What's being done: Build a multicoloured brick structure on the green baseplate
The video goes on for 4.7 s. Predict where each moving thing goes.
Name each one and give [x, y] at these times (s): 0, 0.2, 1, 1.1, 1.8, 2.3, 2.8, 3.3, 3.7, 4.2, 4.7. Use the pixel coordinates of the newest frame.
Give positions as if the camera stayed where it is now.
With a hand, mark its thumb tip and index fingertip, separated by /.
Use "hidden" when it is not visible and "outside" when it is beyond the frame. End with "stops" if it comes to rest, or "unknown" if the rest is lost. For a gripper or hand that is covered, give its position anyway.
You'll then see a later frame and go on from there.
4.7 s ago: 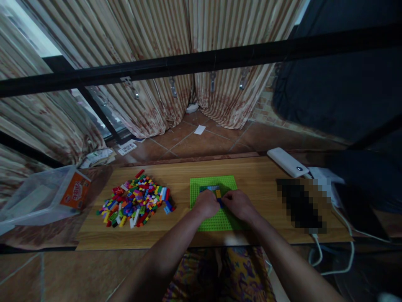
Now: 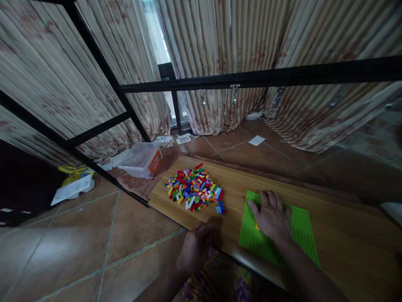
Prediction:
left hand: [210, 233]/[218, 230] [206, 228]/[213, 223] [154, 193]/[154, 182] [155, 191]/[156, 181] [159, 189]/[163, 184] stops
right hand: [252, 201]/[261, 193] [251, 202]/[261, 193] [235, 203]/[235, 195] [219, 204]/[218, 196] [191, 198]/[191, 195] [203, 198]/[202, 195] [203, 196]/[203, 193] [194, 184]/[196, 181] [174, 187]/[174, 185] [179, 188]/[178, 185] [196, 187]/[200, 182]

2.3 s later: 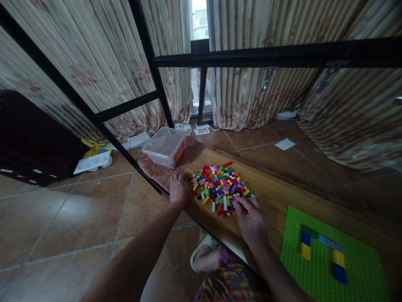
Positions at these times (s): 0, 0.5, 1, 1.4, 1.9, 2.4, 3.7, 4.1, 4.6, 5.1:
grey brick: hidden hidden hidden hidden hidden hidden [261, 252] [249, 240] [238, 230] [243, 236]
orange brick: hidden hidden hidden hidden hidden hidden [264, 252] [259, 241] [247, 225] [237, 211]
left hand: [183, 182]/[187, 175] [183, 182]/[187, 176] [183, 182]/[187, 176] [183, 182]/[187, 177] [185, 182]/[187, 177] [183, 181]/[186, 177] [269, 262]/[267, 255] [255, 250]/[254, 251] [239, 234]/[239, 237] [247, 241]/[245, 243]
right hand: [237, 203]/[234, 199] [238, 201]/[236, 197] [226, 184]/[227, 181] [200, 182]/[200, 180] [206, 184]/[204, 181] [235, 190]/[235, 183] [268, 258]/[260, 251] [262, 247]/[255, 241] [249, 220]/[248, 220] [255, 222]/[247, 218]

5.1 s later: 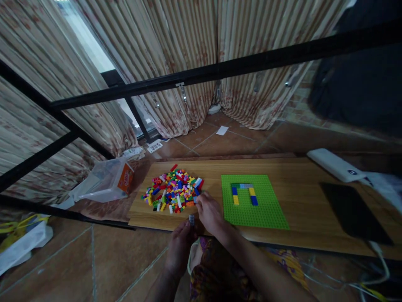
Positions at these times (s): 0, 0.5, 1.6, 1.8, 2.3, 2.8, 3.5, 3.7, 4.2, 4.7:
grey brick: [192, 220] [234, 229] hidden hidden [241, 202] [242, 203] [244, 201] [244, 201] hidden hidden
left hand: [193, 222]/[196, 224] [231, 221]/[232, 238] [242, 217]/[242, 201] [244, 217]/[241, 200] [243, 217]/[241, 202] [242, 215]/[241, 202] [237, 201]/[241, 197] [241, 200]/[244, 200] [244, 201]/[244, 201] [243, 203]/[243, 203]
right hand: [200, 203]/[195, 204] [238, 233]/[228, 232] [247, 203]/[241, 198] [246, 203]/[241, 198] [247, 202]/[244, 199] [247, 202]/[244, 200] [252, 199]/[248, 193] [255, 199]/[249, 196] [259, 199]/[251, 197] [259, 200]/[251, 198]

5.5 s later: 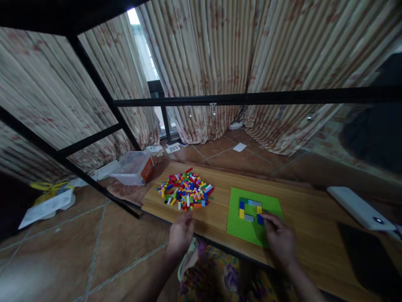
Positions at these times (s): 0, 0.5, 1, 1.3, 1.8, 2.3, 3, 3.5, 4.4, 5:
orange brick: [197, 206] [197, 206] [200, 208] [211, 214] [266, 225] [254, 219] [208, 209] [203, 205] [194, 199] hidden
left hand: [191, 221]/[193, 216] [157, 190]/[152, 185] [167, 187]/[165, 183] [167, 188]/[165, 184] [161, 189]/[158, 186] [163, 190]/[162, 187] [166, 189]/[167, 187] [169, 189]/[168, 187] stops
right hand: [265, 221]/[261, 217] [201, 211]/[198, 206] [200, 209]/[198, 206] [212, 216]/[210, 214] [268, 228]/[265, 225] [252, 221]/[251, 217] [206, 210]/[207, 205] [207, 200]/[208, 197] [193, 199]/[192, 196] [190, 193]/[190, 187]

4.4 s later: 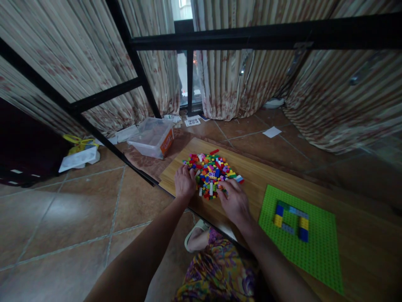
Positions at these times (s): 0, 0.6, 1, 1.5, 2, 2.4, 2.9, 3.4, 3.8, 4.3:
orange brick: [220, 188] hidden hidden hidden hidden hidden hidden hidden [236, 197] hidden
left hand: [192, 169]/[190, 166] [191, 169]/[190, 165] [191, 169]/[190, 165] [191, 169]/[190, 165] [192, 169]/[190, 165] [191, 169]/[190, 166] [191, 170]/[190, 166] [189, 164]/[185, 158] [196, 156]/[192, 154] [213, 169]/[210, 164]
right hand: [219, 189]/[218, 184] [215, 179]/[215, 171] [223, 182]/[222, 174] [217, 190]/[212, 183] [228, 191]/[223, 188] [220, 197]/[216, 192] [233, 198]/[227, 194] [235, 202]/[230, 196] [241, 208]/[235, 203] [254, 220]/[245, 214]

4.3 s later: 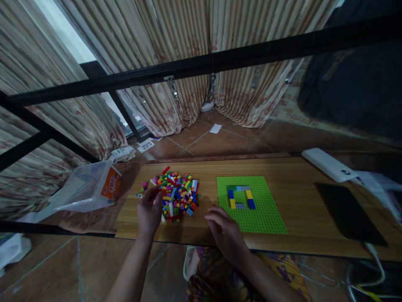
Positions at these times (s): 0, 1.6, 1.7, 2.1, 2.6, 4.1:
orange brick: hidden [212, 226] [212, 227] [203, 219] [197, 199] hidden
red brick: hidden [206, 224] [204, 220] [195, 208] hidden hidden
light blue brick: [190, 212] [190, 212] [190, 212] [190, 212] [190, 212] [196, 206]
left hand: [163, 193]/[162, 188] [203, 221]/[208, 229] unknown
right hand: [212, 221]/[204, 219] [213, 230]/[206, 219] [212, 230]/[204, 219] [205, 223]/[195, 216] [199, 202]/[192, 196] [191, 196]/[190, 194]

